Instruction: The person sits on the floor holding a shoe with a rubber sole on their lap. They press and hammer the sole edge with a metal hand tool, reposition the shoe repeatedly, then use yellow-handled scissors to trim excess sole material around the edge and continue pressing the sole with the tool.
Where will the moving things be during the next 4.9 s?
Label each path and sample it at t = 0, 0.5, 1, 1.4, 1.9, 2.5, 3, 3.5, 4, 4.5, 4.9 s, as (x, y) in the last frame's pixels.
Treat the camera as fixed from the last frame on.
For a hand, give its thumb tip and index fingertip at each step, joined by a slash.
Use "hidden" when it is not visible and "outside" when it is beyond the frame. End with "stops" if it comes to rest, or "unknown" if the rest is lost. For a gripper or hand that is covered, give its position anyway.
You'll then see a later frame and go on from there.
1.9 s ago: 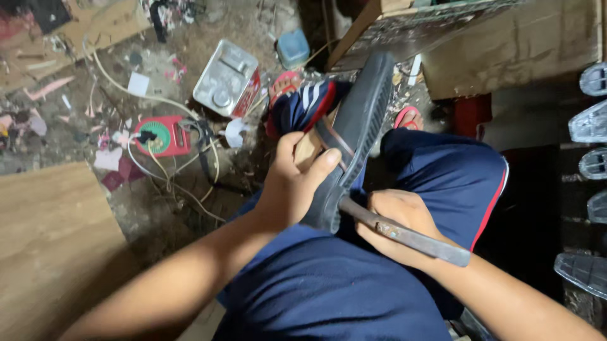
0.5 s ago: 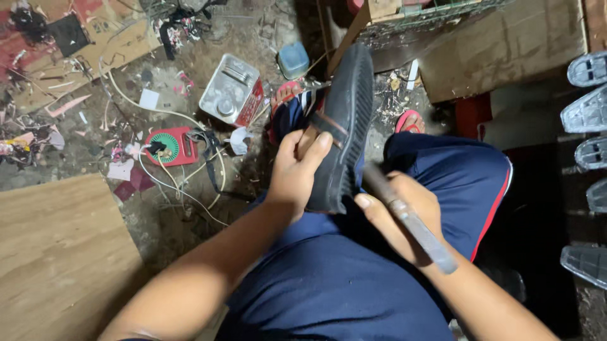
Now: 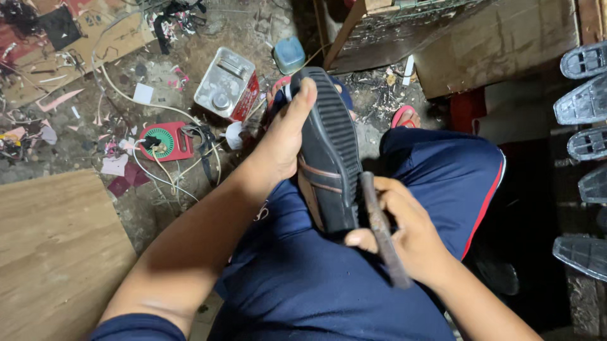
black shoe on a wooden last: (329, 152) (330, 155) (339, 161) (340, 158) (344, 155) (345, 164) (348, 161) (348, 163) (346, 158) stops
cobbler's hammer with wooden handle: (381, 227) (396, 192) (400, 144) (430, 179) (412, 151) (423, 167) (408, 147) (416, 183) (410, 187) (419, 154) (430, 135)
left hand: (304, 85)/(338, 93) (310, 84)/(331, 95) (345, 89)/(356, 108) (342, 80)/(353, 111) (330, 75)/(354, 97) (363, 83)/(362, 104) (370, 86)/(362, 112) (364, 85)/(364, 111) (351, 77)/(367, 90) (353, 71)/(360, 94) (369, 75)/(370, 100)
right hand: (355, 237)/(377, 213) (358, 198)/(378, 203) (352, 179)/(377, 174) (373, 187)/(391, 192) (364, 155)/(388, 163) (386, 177)/(403, 185) (374, 168)/(388, 176) (378, 193)/(391, 202) (368, 201)/(386, 202) (381, 151)/(399, 155) (391, 130)/(412, 135)

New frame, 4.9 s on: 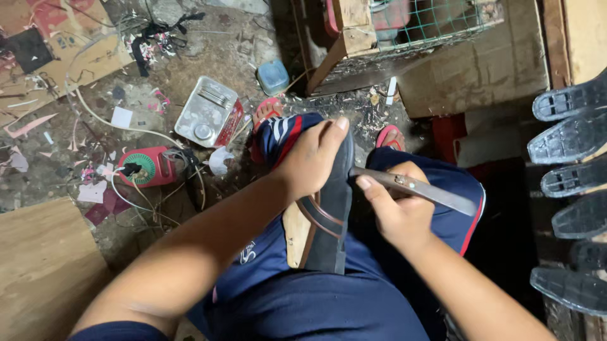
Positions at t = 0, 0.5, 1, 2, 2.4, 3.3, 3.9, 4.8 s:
black shoe on a wooden last: (327, 199) (332, 205) (336, 222) (369, 233) (356, 253) (301, 236) (319, 156) (327, 153)
cobbler's hammer with wooden handle: (406, 184) (424, 153) (427, 161) (475, 289) (454, 296) (371, 340) (381, 259) (407, 225)
left hand: (345, 122)/(348, 142) (353, 124)/(351, 138) (385, 196)/(366, 142) (365, 260)/(383, 200) (361, 272)/(365, 224) (280, 214)/(315, 231) (324, 177)/(338, 173) (336, 174)/(334, 157)
right hand: (368, 177)/(389, 182) (376, 158)/(392, 164) (403, 160)/(407, 166) (411, 280)/(441, 279) (404, 291)/(422, 283) (308, 329)/(337, 318) (340, 246)/(358, 255) (354, 223)/(370, 219)

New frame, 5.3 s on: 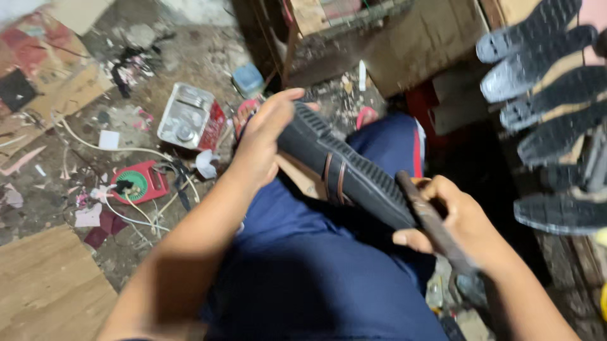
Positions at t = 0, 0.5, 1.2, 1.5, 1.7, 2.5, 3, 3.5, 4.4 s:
black shoe on a wooden last: (343, 169) (343, 183) (338, 179) (339, 177) (335, 178) (344, 181) (339, 174) (335, 171) (330, 167)
cobbler's hammer with wooden handle: (432, 224) (439, 225) (415, 189) (400, 171) (406, 191) (436, 216) (413, 174) (404, 155) (380, 123)
left hand: (287, 109)/(301, 96) (327, 131)/(321, 123) (327, 131)/(323, 119) (329, 131)/(323, 118) (332, 134)/(325, 121) (337, 132)/(328, 124) (338, 125)/(329, 116) (342, 127)/(327, 114) (320, 116)/(315, 108)
right hand: (401, 236)/(422, 206) (410, 236)/(422, 231) (379, 203)/(395, 197) (377, 181)/(384, 190) (366, 194)/(386, 186) (401, 224)/(418, 225) (379, 191)/(395, 188) (360, 176)/(380, 177) (345, 155)/(363, 146)

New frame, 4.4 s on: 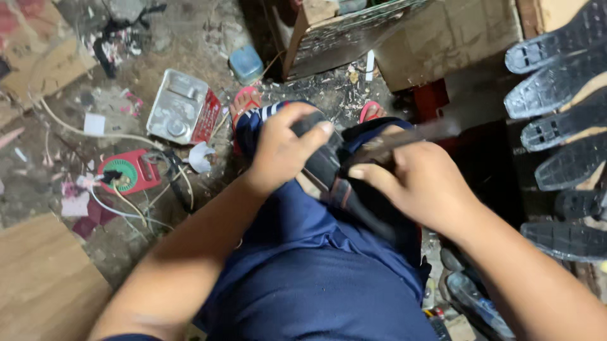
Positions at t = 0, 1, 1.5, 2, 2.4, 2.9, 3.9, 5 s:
black shoe on a wooden last: (337, 182) (366, 159) (370, 160) (372, 150) (371, 153) (364, 159) (375, 162) (368, 162)
cobbler's hammer with wooden handle: (398, 142) (508, 207) (576, 302) (400, 190) (405, 196) (400, 174) (418, 210) (483, 218)
left hand: (330, 126)/(324, 115) (328, 139)/(313, 127) (329, 145)/(313, 128) (331, 135)/(313, 120) (330, 138)/(315, 121) (332, 140)/(321, 121) (357, 160)/(368, 140) (384, 169)/(417, 141)
right hand: (355, 176)/(376, 166) (444, 256)/(480, 220) (433, 236)/(440, 224) (394, 225)/(415, 216) (395, 232)/(417, 220) (393, 226)/(405, 217) (409, 240)/(432, 222) (459, 262)/(466, 257)

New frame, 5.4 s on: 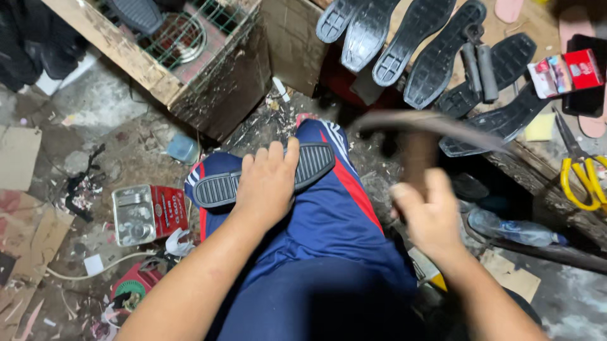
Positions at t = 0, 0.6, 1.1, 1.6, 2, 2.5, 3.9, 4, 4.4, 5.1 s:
black shoe on a wooden last: (266, 176) (282, 172) (268, 177) (262, 169) (259, 170) (259, 168) (252, 221) (251, 222) (243, 219) (246, 226)
cobbler's hammer with wooden handle: (420, 142) (348, 151) (312, 155) (358, 173) (363, 119) (287, 193) (284, 162) (300, 174) (290, 169) (310, 180)
left hand: (283, 177)/(291, 139) (285, 192)/(271, 138) (226, 181)/(216, 172) (223, 169)/(214, 164) (234, 202)/(215, 168) (238, 203)/(215, 168) (224, 184)/(227, 171) (224, 188)/(228, 173) (221, 185)/(221, 173) (207, 189)/(225, 174)
right hand: (394, 195)/(402, 185) (348, 191)/(366, 181) (330, 197)/(341, 182) (300, 213)/(313, 192) (294, 216)/(299, 191) (272, 227)/(279, 221) (264, 195)/(281, 189) (280, 196)/(292, 195) (274, 203)/(293, 192) (300, 201)/(302, 197)

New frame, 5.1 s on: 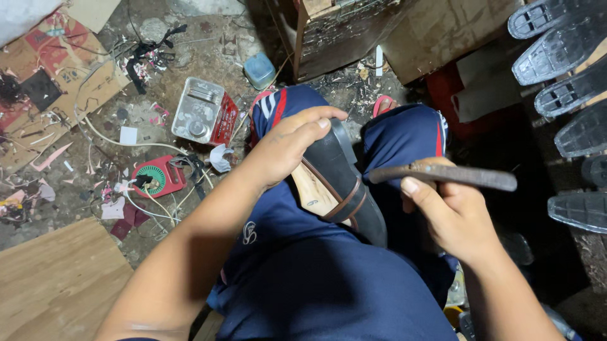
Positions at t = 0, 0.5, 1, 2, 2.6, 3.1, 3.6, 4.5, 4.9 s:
black shoe on a wooden last: (340, 182) (332, 173) (339, 184) (331, 182) (334, 182) (357, 191) (391, 218) (360, 214) (362, 206)
cobbler's hammer with wooden handle: (432, 172) (383, 99) (423, 148) (367, 167) (356, 137) (429, 185) (456, 165) (495, 256) (493, 242)
left hand: (325, 126)/(343, 121) (321, 114)/(333, 121) (341, 130)/(334, 127) (328, 109)/(336, 123) (324, 102)/(333, 117) (359, 199)/(364, 146) (409, 252)/(398, 174) (354, 244)/(402, 188) (366, 235)/(415, 182)
right hand: (410, 187)/(408, 184) (353, 118)/(360, 126) (409, 178)/(406, 158) (349, 167)/(355, 149) (342, 143)/(344, 122) (389, 193)/(402, 170) (422, 179)/(428, 169) (438, 264)/(437, 223) (417, 237)/(418, 197)

